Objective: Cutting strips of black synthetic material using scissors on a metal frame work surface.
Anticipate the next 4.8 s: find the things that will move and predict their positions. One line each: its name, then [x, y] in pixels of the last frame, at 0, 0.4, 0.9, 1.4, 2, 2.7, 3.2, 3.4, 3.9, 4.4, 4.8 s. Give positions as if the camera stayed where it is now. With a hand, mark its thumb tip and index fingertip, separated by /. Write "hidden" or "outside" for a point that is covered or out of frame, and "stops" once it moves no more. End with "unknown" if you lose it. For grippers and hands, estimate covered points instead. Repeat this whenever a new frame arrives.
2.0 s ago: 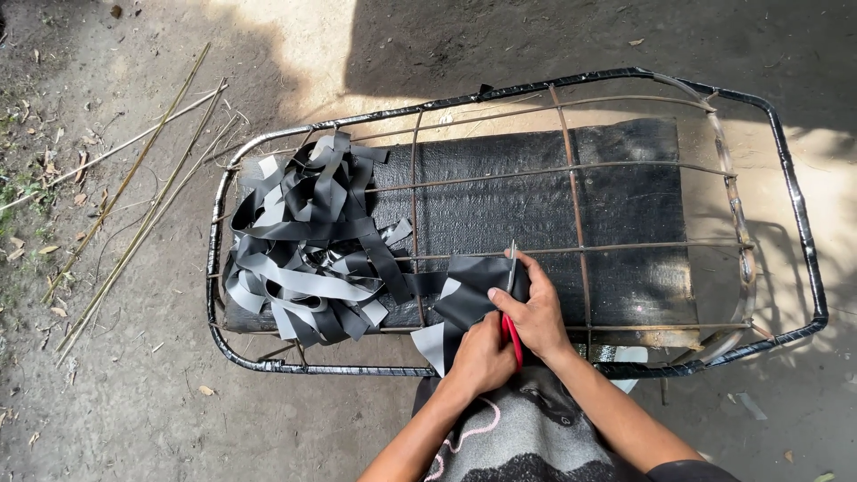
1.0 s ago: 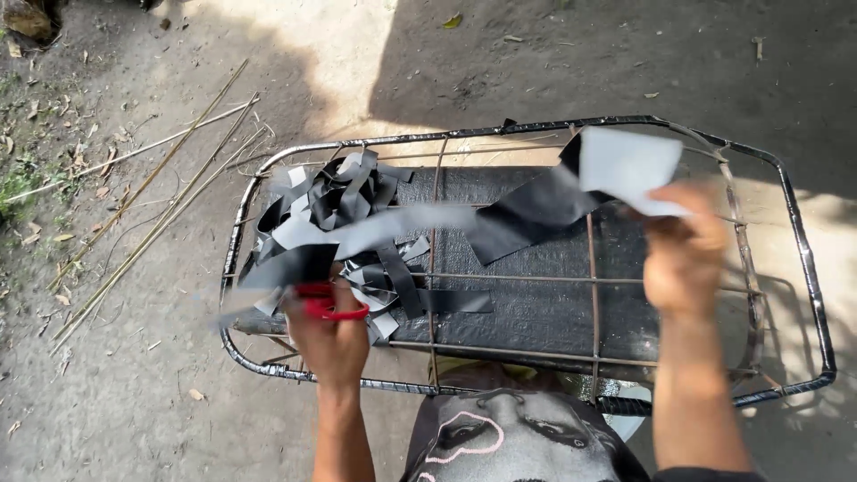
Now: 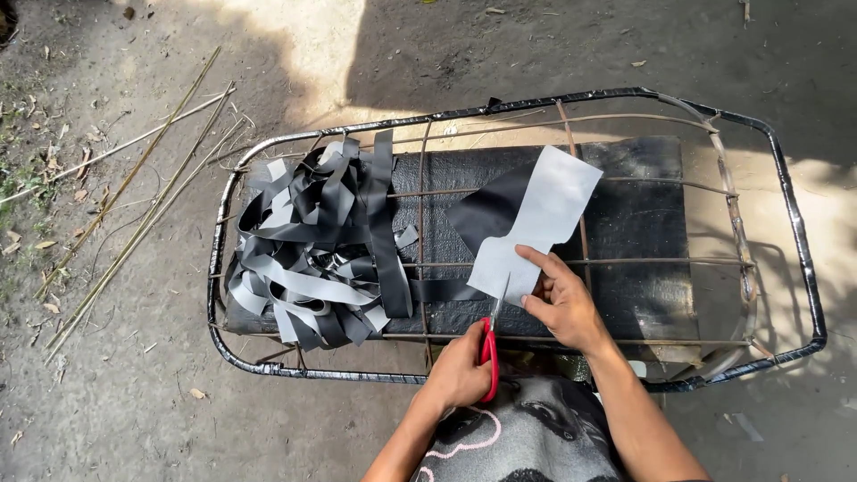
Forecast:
red-handled scissors: [491, 332] [497, 344] [499, 346] [503, 347] [503, 347] [505, 349] [506, 344] stops
black and grey synthetic sheet: [533, 217] [531, 224] [522, 230] [516, 234] [515, 238] [510, 244] [504, 244] [506, 244] [507, 250] [502, 255] [501, 261]
left hand: [491, 362]/[493, 332] [496, 361]/[496, 347] [498, 363]/[494, 359] [504, 364]/[495, 363] [502, 364]/[497, 363] [505, 364]/[499, 368] [513, 363]/[502, 365] [514, 360]/[505, 359] [512, 363]/[507, 358] stops

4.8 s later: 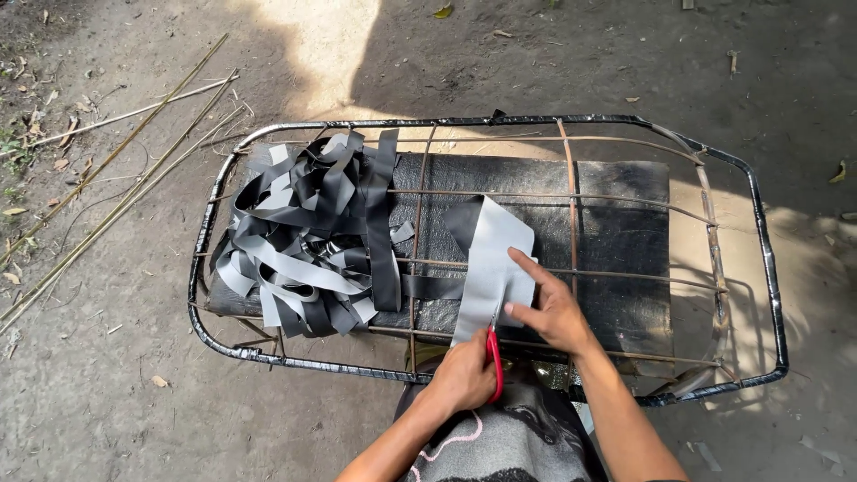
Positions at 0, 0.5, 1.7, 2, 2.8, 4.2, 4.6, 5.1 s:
black and grey synthetic sheet: [495, 261] [497, 267] [497, 270] [492, 276] [493, 283] [499, 285] [499, 280] [499, 290]

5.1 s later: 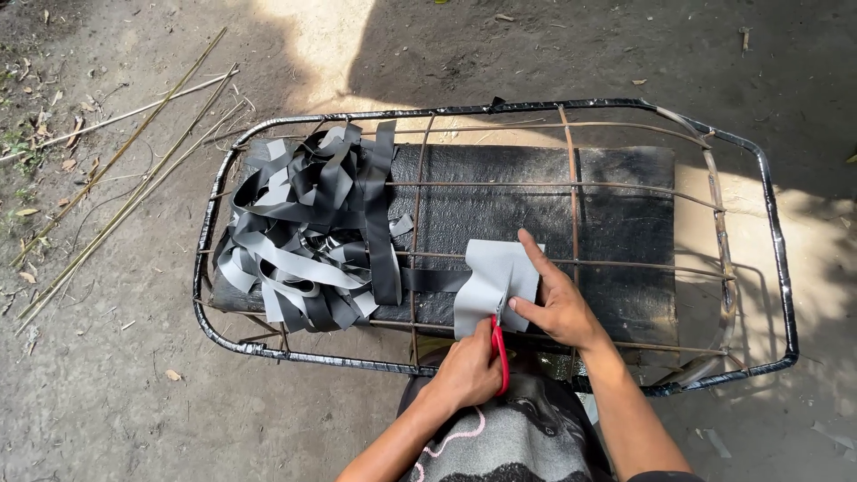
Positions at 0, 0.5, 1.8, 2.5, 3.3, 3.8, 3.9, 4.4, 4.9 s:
red-handled scissors: [498, 332] [504, 327] [518, 331] [525, 327] [332, 299] [421, 308] [433, 309] [475, 327] [473, 323]
black and grey synthetic sheet: [498, 281] [507, 273] [508, 291] [542, 292] [526, 240] [531, 263] [524, 267] [561, 143] [517, 226]
black synthetic strip: hidden hidden hidden [498, 295] [427, 271] stops
left hand: [499, 354]/[494, 343] [502, 352]/[500, 343] [516, 353]/[513, 336] [542, 357]/[526, 336] [347, 287]/[322, 284] [437, 322]/[429, 312] [450, 325]/[440, 314] [485, 351]/[470, 339] [474, 357]/[468, 352]
right hand: [511, 301]/[522, 233] [518, 295]/[528, 231] [507, 295]/[525, 258] [526, 266]/[533, 258] [591, 260]/[573, 266] [538, 344]/[530, 328] [531, 340]/[523, 324] [589, 96]/[607, 44] [528, 241]/[547, 189]

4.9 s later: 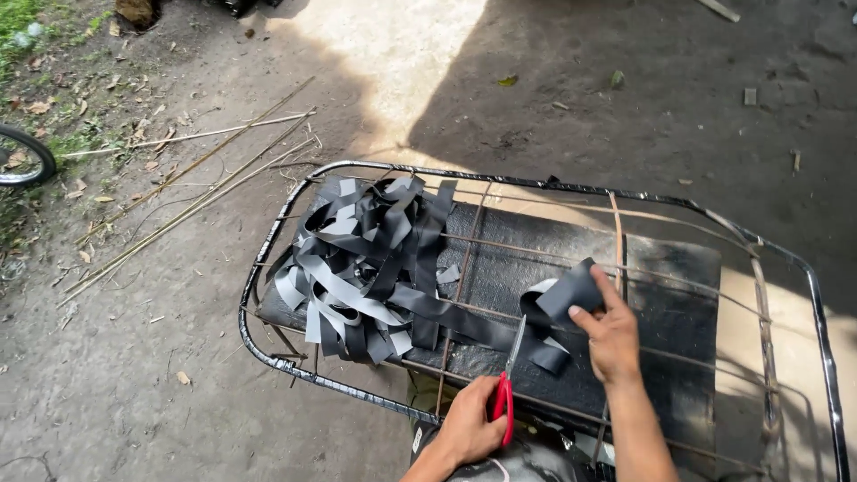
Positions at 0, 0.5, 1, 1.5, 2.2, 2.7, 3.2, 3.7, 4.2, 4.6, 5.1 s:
red-handled scissors: [506, 382] [519, 393] [509, 394] [511, 392] [526, 392] [525, 392] [525, 394] [527, 392] [525, 395] [530, 397] [533, 401]
black and grey synthetic sheet: [562, 295] [569, 316] [672, 197] [683, 153] [590, 281] [591, 279] [590, 281] [585, 286] stops
left hand: [502, 417]/[497, 410] [511, 420]/[502, 417] [506, 416]/[501, 414] [512, 421]/[514, 392] [520, 426]/[524, 389] [519, 423]/[519, 395] [517, 420]/[520, 403] [521, 423]/[519, 414] [522, 421]/[512, 418] [523, 423]/[516, 414] [525, 424]/[516, 423]
right hand: [572, 311]/[596, 265] [562, 355]/[575, 316] [691, 161]/[731, 96] [696, 161]/[717, 97] [548, 360]/[561, 305] [549, 358]/[558, 314] [545, 359]/[564, 306] [544, 352]/[550, 310] [539, 366]/[545, 312] [545, 359]/[554, 308] [553, 347]/[559, 311]

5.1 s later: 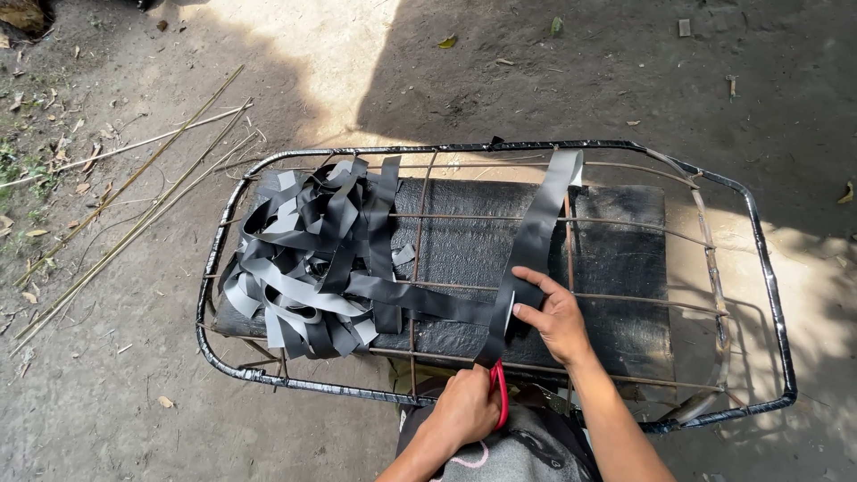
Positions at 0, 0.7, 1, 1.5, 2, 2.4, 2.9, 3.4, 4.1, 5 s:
red-handled scissors: [499, 367] [498, 361] [493, 360] [492, 358] [485, 354] stops
black and grey synthetic sheet: [532, 248] [524, 252] [517, 254] [510, 252] [506, 255] [512, 255] [510, 260] [512, 263] [505, 270] [499, 292]
left hand: [494, 390]/[486, 391] [493, 389]/[490, 385] [494, 389]/[488, 383] [491, 386]/[488, 381] [489, 386]/[483, 374] [492, 388]/[487, 365] [485, 386]/[484, 382] [488, 388]/[486, 380] [485, 387]/[485, 379] [485, 384]/[483, 369]
right hand: [511, 311]/[513, 275] [508, 312]/[512, 270] [502, 326]/[506, 272] [501, 311]/[503, 268] [492, 337]/[494, 275] [500, 327]/[501, 271] [496, 326]/[501, 272] [498, 324]/[503, 271] [498, 323]/[501, 273] [494, 327]/[496, 276]

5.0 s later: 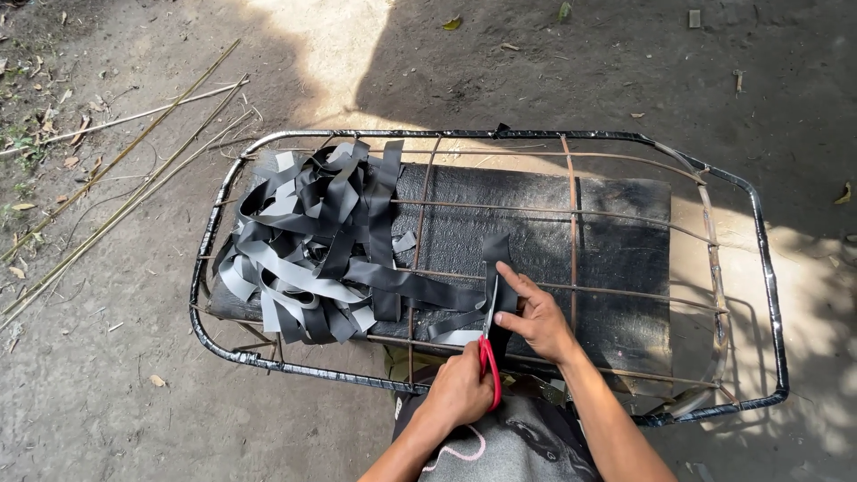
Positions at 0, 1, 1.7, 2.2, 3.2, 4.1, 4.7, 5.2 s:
red-handled scissors: [486, 345] [480, 345] [484, 343] [484, 343] [489, 345] [484, 332] [447, 309] [498, 308]
black and grey synthetic sheet: [501, 284] [496, 299] [504, 293] [504, 306] [511, 303] [502, 309] [587, 323] [607, 321]
left hand: [484, 375]/[482, 360] [479, 374]/[475, 364] [482, 376]/[482, 360] [483, 370]/[481, 357] [489, 373]/[486, 364] [483, 360]/[481, 351] [465, 332]/[453, 318] [498, 337]/[483, 309]
right hand: [495, 318]/[499, 267] [490, 319]/[495, 266] [498, 310]/[504, 264] [495, 325]/[505, 267] [503, 311]/[507, 272] [496, 326]/[500, 276] [619, 293]/[652, 253] [698, 314]/[703, 293]

